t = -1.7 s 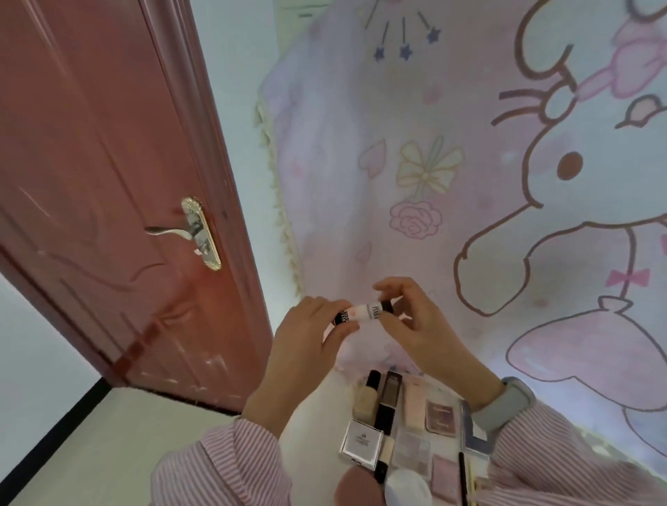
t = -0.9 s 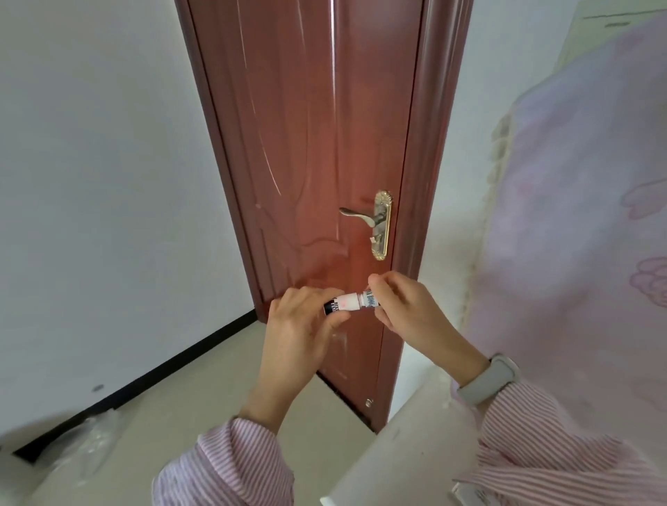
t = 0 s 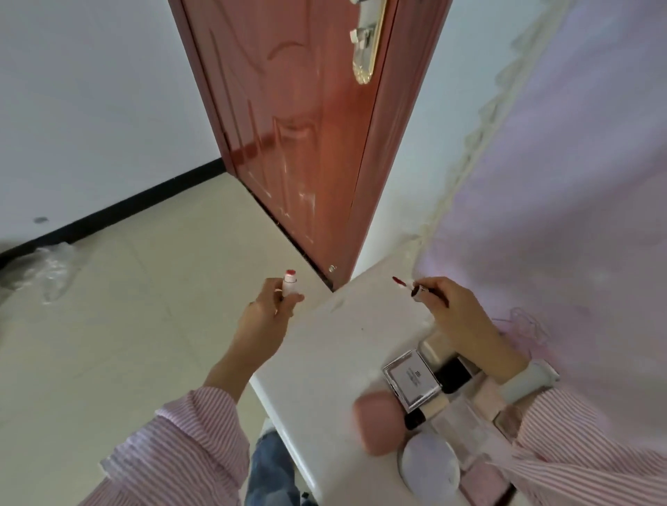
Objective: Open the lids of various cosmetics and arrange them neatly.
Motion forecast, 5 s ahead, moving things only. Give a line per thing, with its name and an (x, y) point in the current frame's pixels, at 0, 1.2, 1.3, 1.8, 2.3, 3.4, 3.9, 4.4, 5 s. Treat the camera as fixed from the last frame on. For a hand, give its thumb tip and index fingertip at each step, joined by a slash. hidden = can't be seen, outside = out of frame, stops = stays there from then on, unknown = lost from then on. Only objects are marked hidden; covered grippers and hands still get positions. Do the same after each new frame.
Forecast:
small pink lip tint bottle: (289, 286) (388, 281) stops
black lip tint cap with red wand: (419, 293) (401, 277) stops
round loose powder jar: (428, 469) (428, 469) (428, 469) (428, 469) (428, 469) (349, 352) (338, 346) (356, 340) (374, 327)
round white powder jar lid: (430, 466) (430, 466) (430, 466) (430, 466) (420, 458) (362, 350) (351, 347) (368, 338) (433, 309)
left hand: (296, 291)/(292, 287) (387, 287)/(381, 284) (390, 287)/(382, 286) (363, 331)/(356, 314) (340, 418)/(336, 391) (334, 325)/(373, 355) (332, 321)/(359, 349) (345, 310)/(377, 346) (361, 301)/(382, 315)
right hand: (413, 288)/(408, 282) (398, 280)/(397, 274) (398, 281)/(397, 273) (433, 319)/(428, 305) outside/(427, 438) (338, 360)/(350, 318) (336, 355)/(361, 294) (351, 351)/(373, 289) (431, 305)/(432, 280)

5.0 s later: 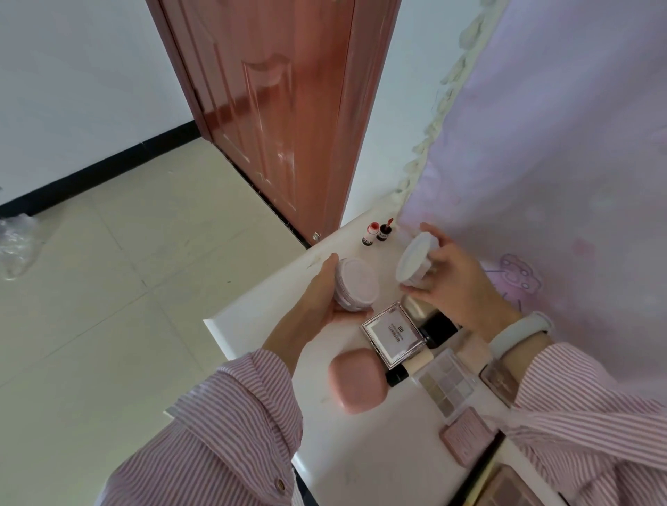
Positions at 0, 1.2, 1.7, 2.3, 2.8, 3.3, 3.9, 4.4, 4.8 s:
round loose powder jar: (355, 284) (389, 271) stops
round white powder jar lid: (417, 259) (430, 252) stops
pink cushion compact: (357, 380) (357, 380) (348, 379) (313, 328) (311, 293) (312, 281) (329, 265) stops
left hand: (340, 255)/(364, 270) (360, 275)/(360, 260) (302, 353)/(305, 340) (296, 306)/(319, 309) (296, 268)/(322, 278) (292, 242)/(325, 269) (322, 260)/(320, 239) (314, 267)/(300, 242) (343, 402)/(340, 365)
right hand: (415, 253)/(417, 227) (422, 276)/(413, 262) (352, 410)/(337, 348) (313, 349)/(308, 301) (316, 283)/(296, 251) (363, 238)/(358, 231) (367, 266)/(367, 255) (401, 296)/(395, 289) (435, 479)/(413, 455)

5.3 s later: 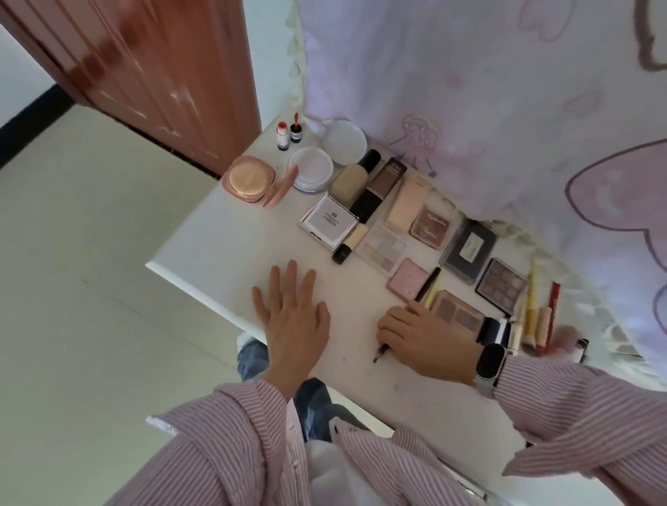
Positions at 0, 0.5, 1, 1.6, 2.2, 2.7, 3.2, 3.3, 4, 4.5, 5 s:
black eyebrow pencil: (409, 313) (349, 275) (331, 276) (215, 193) (236, 210) (241, 210) (248, 220) stops
small clear pencil cap: (378, 357) (283, 284) (248, 290) (185, 253) hidden hidden hidden hidden hidden hidden hidden
yellow makeup brush: (429, 297) (429, 297) (429, 297) (429, 297) (429, 297) (429, 297) (429, 297) (429, 297) (319, 273) (240, 256) (221, 240)
left hand: (319, 303)/(310, 280) (271, 255)/(282, 295) (237, 261)/(236, 302) (181, 256)/(196, 254) (226, 215)/(230, 234) (244, 243)/(235, 229) (260, 274)/(252, 258) (272, 291)/(264, 272) (277, 312)/(268, 279) (215, 297)/(206, 265) (245, 267)/(243, 234)
right hand: (393, 346)/(385, 339) (303, 282)/(304, 279) (283, 281)/(286, 286) (271, 230)/(274, 227) (282, 242)/(286, 242) (283, 250)/(280, 237) (359, 274)/(351, 265) (385, 314)/(370, 299) (351, 280)/(345, 272) (292, 271)/(288, 270) (281, 253)/(290, 242)

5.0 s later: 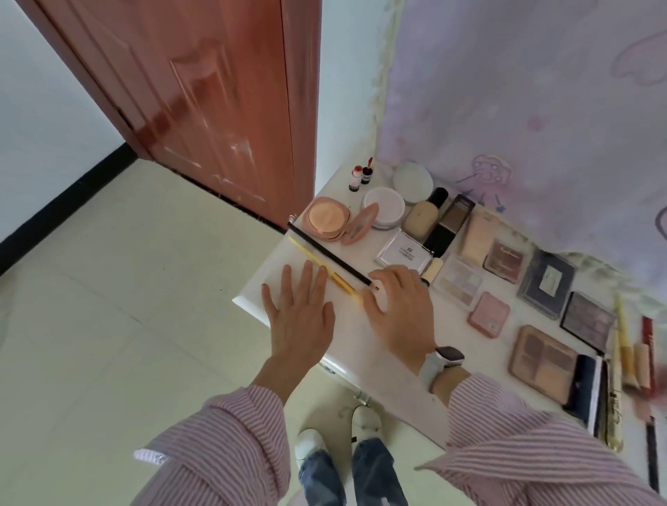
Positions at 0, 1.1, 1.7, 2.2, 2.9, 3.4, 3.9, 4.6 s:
yellow makeup brush: (331, 273) (384, 296) stops
square silver compact: (404, 255) (424, 262) (385, 318) (373, 319) (366, 327) (337, 305) (331, 293) (328, 289)
left hand: (329, 301)/(320, 270) (342, 301)/(323, 282) (358, 301)/(361, 294) (371, 296)/(347, 286) (348, 305)/(359, 301) (296, 279)/(293, 285) (337, 283)/(269, 268) (328, 292)/(302, 262)
right hand: (368, 287)/(372, 277) (417, 257)/(411, 233) (385, 319)/(376, 311) (378, 325)/(371, 309) (368, 322)/(350, 305) (358, 278)/(374, 283) (363, 273)/(370, 290) (357, 278)/(360, 293)

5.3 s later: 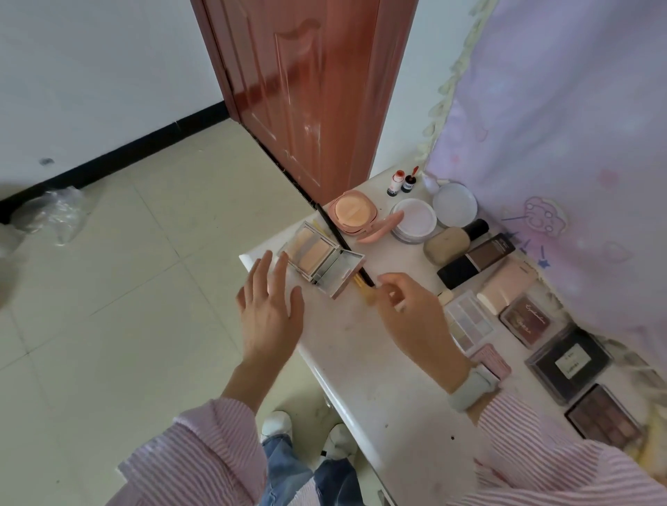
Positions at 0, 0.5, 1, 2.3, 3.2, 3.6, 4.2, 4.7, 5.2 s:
slim beige concealer tube: (445, 297) (413, 319) (375, 345) (414, 319) (405, 270) (399, 261) (400, 255) stops
black concealer cap with wand: (415, 307) (408, 303) (402, 337) (460, 305) (455, 245) (419, 257) stops
left hand: (297, 289)/(285, 261) (350, 353)/(341, 332) (382, 345)/(375, 331) (413, 324)/(410, 312) (410, 278)/(404, 272) (402, 261)/(392, 255) (411, 291)/(396, 267) (415, 330)/(409, 311) (413, 331)/(406, 312)
right hand: (378, 289)/(374, 284) (405, 308)/(411, 299) (390, 325)/(393, 332) (458, 303)/(451, 296) (445, 253)/(449, 241) (419, 265)/(423, 260) (465, 241)/(466, 229) (474, 236)/(478, 213) (481, 241)/(476, 238)

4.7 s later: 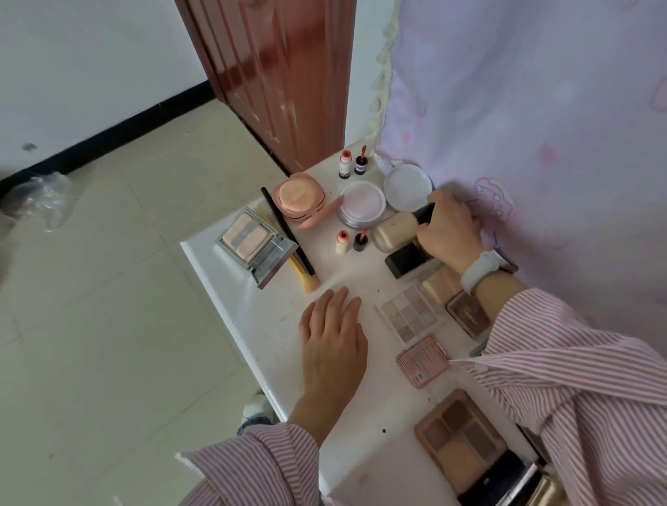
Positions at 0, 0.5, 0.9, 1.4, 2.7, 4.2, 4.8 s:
rounded beige foundation bottle: (395, 232) (395, 233) (392, 232) (410, 247) (309, 350) (313, 326) (294, 323)
black foundation cap with wand: (424, 214) (424, 221) (431, 219) (457, 222) (348, 325) (375, 289) (407, 272)
left hand: (355, 321)/(353, 301) (354, 321)/(351, 301) (355, 322)/(352, 302) (380, 323)/(355, 282) (343, 353)/(333, 322) (343, 331)/(330, 294) (329, 328)/(307, 288)
right hand: (424, 222)/(432, 196) (434, 227)/(430, 223) (426, 230)/(429, 211) (448, 216)/(449, 210) (331, 314)/(333, 317) (363, 284)/(355, 284) (407, 265)/(393, 267)

